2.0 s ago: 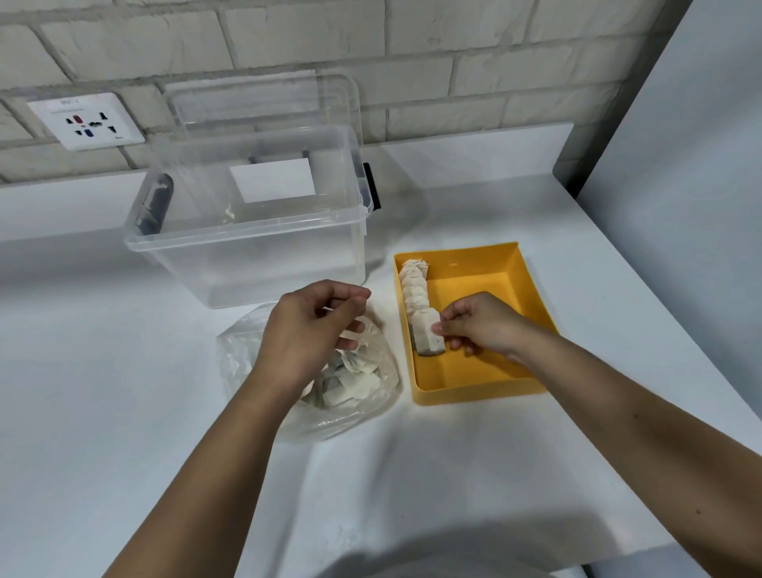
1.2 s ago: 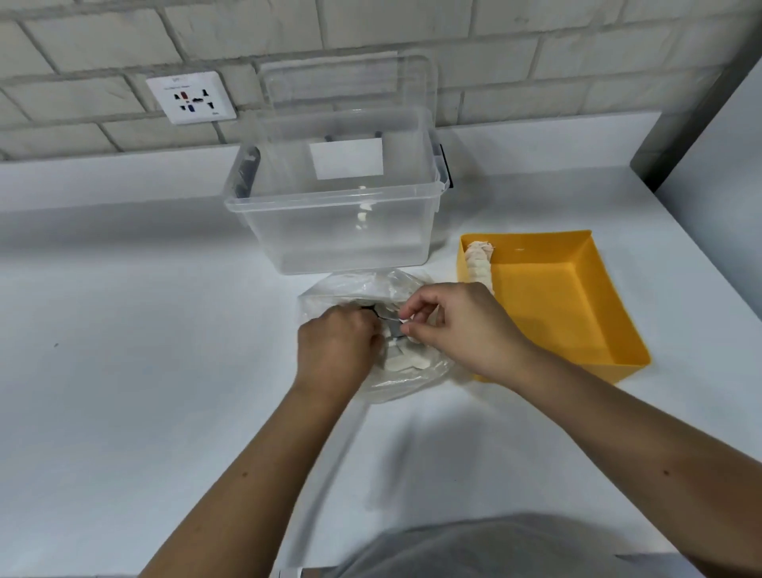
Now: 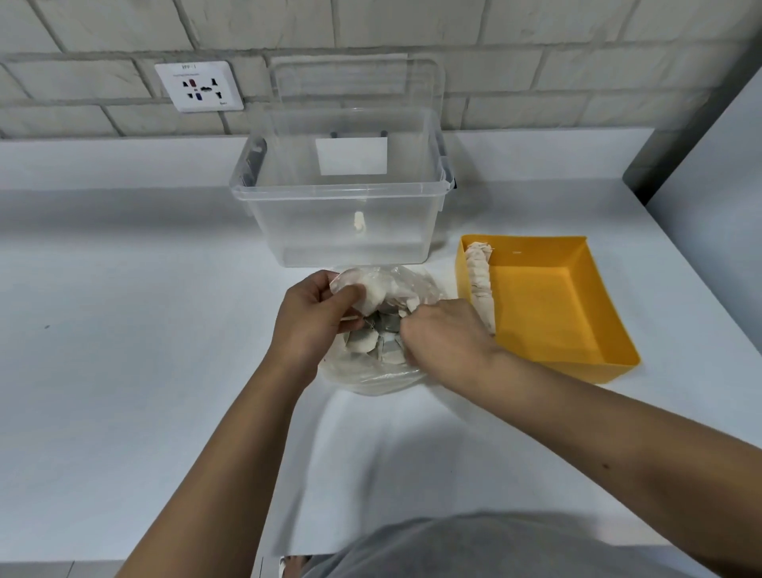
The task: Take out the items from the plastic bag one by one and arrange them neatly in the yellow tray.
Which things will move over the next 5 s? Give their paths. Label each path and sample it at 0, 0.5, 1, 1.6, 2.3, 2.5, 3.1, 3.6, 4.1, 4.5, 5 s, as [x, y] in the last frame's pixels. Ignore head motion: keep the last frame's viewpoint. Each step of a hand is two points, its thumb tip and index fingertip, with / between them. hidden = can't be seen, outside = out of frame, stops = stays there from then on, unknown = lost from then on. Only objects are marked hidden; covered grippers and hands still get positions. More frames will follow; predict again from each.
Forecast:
white tea bag: [364, 294] [354, 294] [365, 313] [340, 299] [359, 297] hidden hidden hidden hidden hidden hidden
white tea bag: hidden [414, 311] [382, 325] [348, 306] [362, 304] hidden hidden hidden hidden hidden hidden
white tea bag: hidden hidden hidden [371, 340] [378, 320] [376, 317] [357, 317] [395, 301] [419, 292] [430, 300] [439, 306]
white tea bag: hidden hidden hidden hidden hidden hidden hidden [433, 307] [513, 268] [501, 325] [496, 318]
left hand: [358, 292]/[361, 290] [358, 305]/[365, 306] [371, 299]/[380, 319] [337, 308]/[342, 315] [358, 297]/[372, 315] [376, 322]/[379, 316] [351, 327]/[353, 323] [389, 298]/[400, 307] [415, 284]/[423, 280] [427, 289]/[436, 288] [435, 297]/[440, 297]
right hand: [421, 331]/[413, 344] [421, 344]/[418, 336] [393, 313]/[378, 309] [380, 354]/[366, 332] [380, 295]/[383, 295] [385, 296]/[387, 291] [410, 345]/[407, 356] [434, 292]/[427, 291] [510, 264]/[513, 261] [490, 324]/[495, 318] [485, 313]/[494, 306]

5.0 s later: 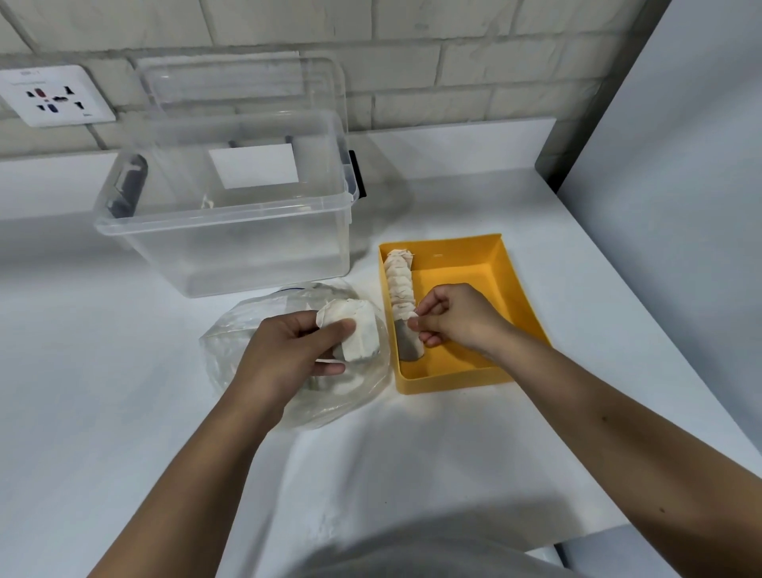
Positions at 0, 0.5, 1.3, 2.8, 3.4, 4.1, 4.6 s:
white tea bag: hidden hidden [349, 336] [416, 353] [418, 353] [406, 366] [406, 366]
white tea bag: [354, 330] [384, 334] [412, 344] hidden hidden hidden hidden
left hand: [348, 322]/[354, 319] [369, 319]/[378, 321] [347, 326]/[355, 330] [394, 347]/[389, 341] [308, 315]/[311, 312] [268, 349]/[272, 342] [255, 371]/[274, 314]
right hand: [410, 324]/[418, 315] [385, 318]/[395, 315] [413, 331]/[419, 325] [417, 356]/[429, 353] [415, 340]/[432, 330] [287, 382]/[311, 374] [314, 335]/[318, 327]

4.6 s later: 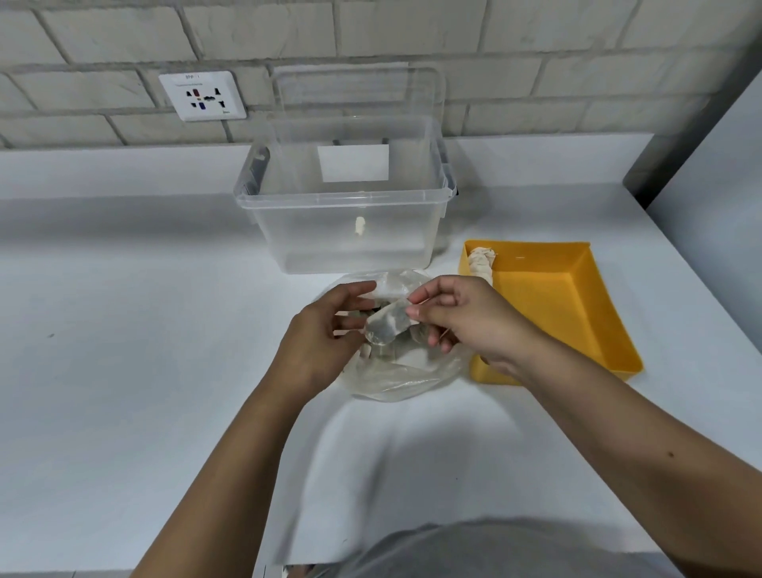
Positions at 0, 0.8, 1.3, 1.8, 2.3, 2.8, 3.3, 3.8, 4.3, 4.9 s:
white tea bag: [388, 323] [367, 322] [358, 310] [361, 312] [364, 313] hidden hidden hidden hidden hidden
white tea bag: hidden hidden [425, 318] [399, 325] [375, 316] [356, 315] hidden hidden hidden hidden
white tea bag: hidden hidden hidden hidden hidden [395, 306] [395, 325] [379, 318] [377, 323] [399, 304]
left hand: [353, 336]/[375, 289] [374, 325]/[363, 328] [361, 305]/[361, 306] [390, 309]/[402, 315] [364, 314]/[374, 304] [347, 310]/[357, 300] [377, 300]/[388, 309] [370, 314]/[374, 298] [374, 317]/[376, 307] [410, 308]/[412, 316]
right hand: [409, 311]/[412, 305] [420, 301]/[404, 293] [423, 303]/[426, 303] [398, 309]/[398, 296] [433, 310]/[420, 314] [398, 292]/[405, 296] [390, 308]/[399, 306] [415, 301]/[405, 305] [430, 311]/[427, 316] [420, 333]/[418, 323]

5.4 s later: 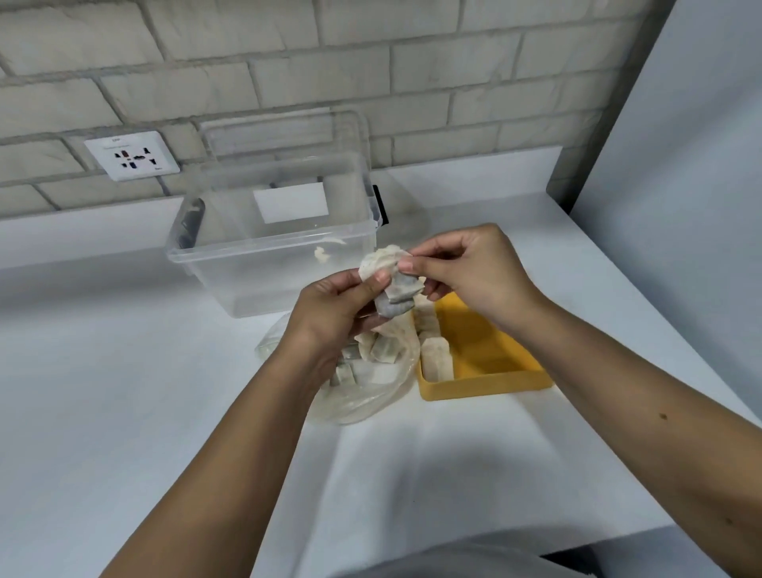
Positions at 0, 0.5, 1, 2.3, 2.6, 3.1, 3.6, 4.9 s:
white tea bag: hidden hidden hidden hidden [395, 317] [399, 318] [396, 315] [446, 298]
white tea bag: [382, 282] [376, 290] [384, 304] [403, 319] [423, 294] [450, 297] [444, 291] hidden
white tea bag: [402, 280] [453, 245] [448, 290] [445, 268] [445, 268] [445, 268] hidden hidden
left hand: [388, 273]/[392, 277] [373, 280]/[378, 286] [378, 296]/[386, 293] [393, 309]/[404, 309] [389, 312]/[396, 311] [388, 318]/[397, 318] [388, 313]/[397, 314] [389, 315]/[391, 314]
right hand: [401, 265]/[406, 256] [466, 237]/[469, 234] [457, 277]/[456, 279] [407, 311]/[415, 304] [434, 289]/[434, 288] [455, 293]/[461, 291] [443, 271]/[457, 265] [449, 288]/[462, 277]

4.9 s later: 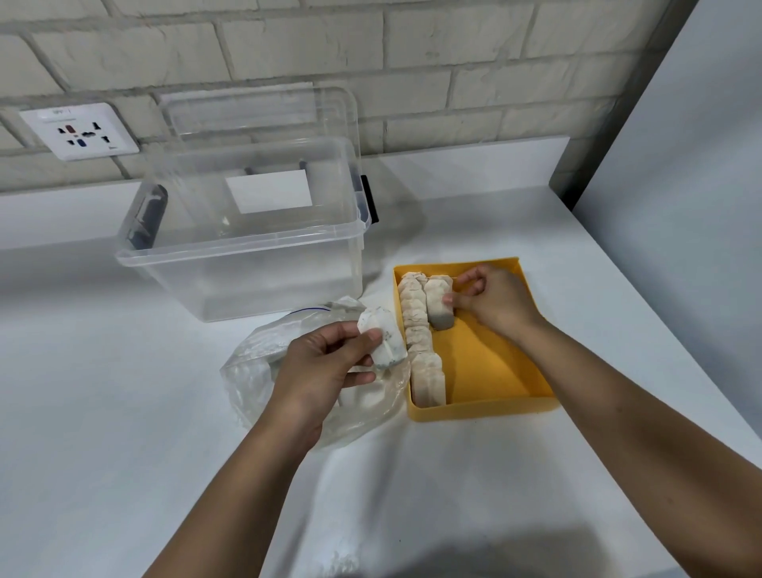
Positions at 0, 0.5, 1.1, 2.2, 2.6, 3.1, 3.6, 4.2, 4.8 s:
white tea bag: [383, 337] [455, 285] [442, 315] [421, 340] stops
bunch of white tea bags: hidden hidden hidden hidden [301, 356] [260, 355] [261, 360] [294, 364] [287, 376]
left hand: [376, 333]/[379, 331] [381, 325]/[388, 320] [350, 337]/[358, 335] [342, 338]/[340, 332] [283, 355]/[281, 363] [255, 358]/[258, 337] [250, 345]/[263, 353] [297, 351]/[310, 362] [281, 373]/[281, 385]
right hand: [444, 295]/[458, 282] [457, 288]/[464, 290] [443, 321]/[453, 315] [361, 347]/[358, 336] [354, 357]/[345, 345] [332, 393]/[338, 378] [329, 357]/[336, 346] [312, 391]/[312, 371] [367, 378]/[365, 383]

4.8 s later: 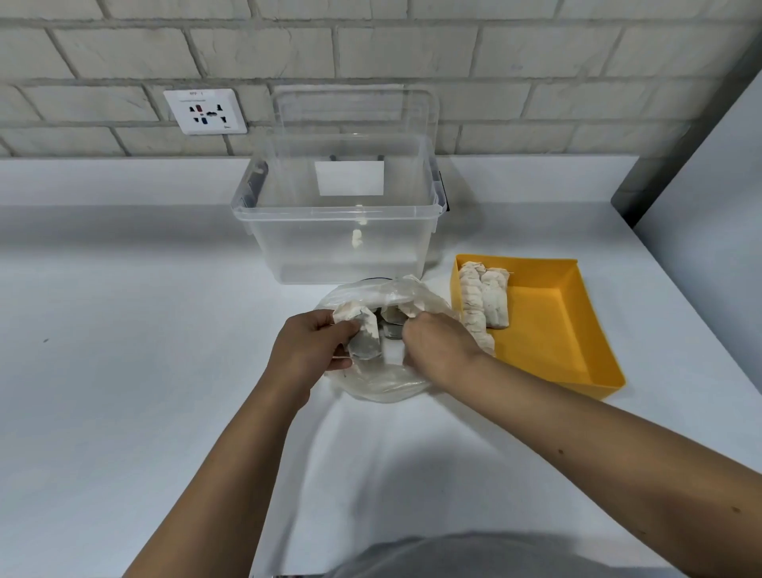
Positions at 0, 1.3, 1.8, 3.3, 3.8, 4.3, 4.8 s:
bunch of white tea bags: [360, 330] [326, 318] [332, 322] [317, 328] [317, 328] [377, 324] [388, 321]
white tea bag: hidden hidden hidden [369, 336] [372, 332] [397, 325] [411, 327]
left hand: [355, 326]/[353, 336] [328, 320]/[327, 315] [334, 327]/[334, 319] [318, 327]/[323, 324] [320, 325]/[329, 323] [384, 319]/[393, 321] [400, 321]/[402, 304]
right hand: [424, 348]/[420, 352] [394, 336]/[382, 331] [360, 324]/[370, 322] [375, 328]/[372, 326] [382, 329]/[387, 329] [409, 346]/[409, 342] [419, 306]/[418, 303]

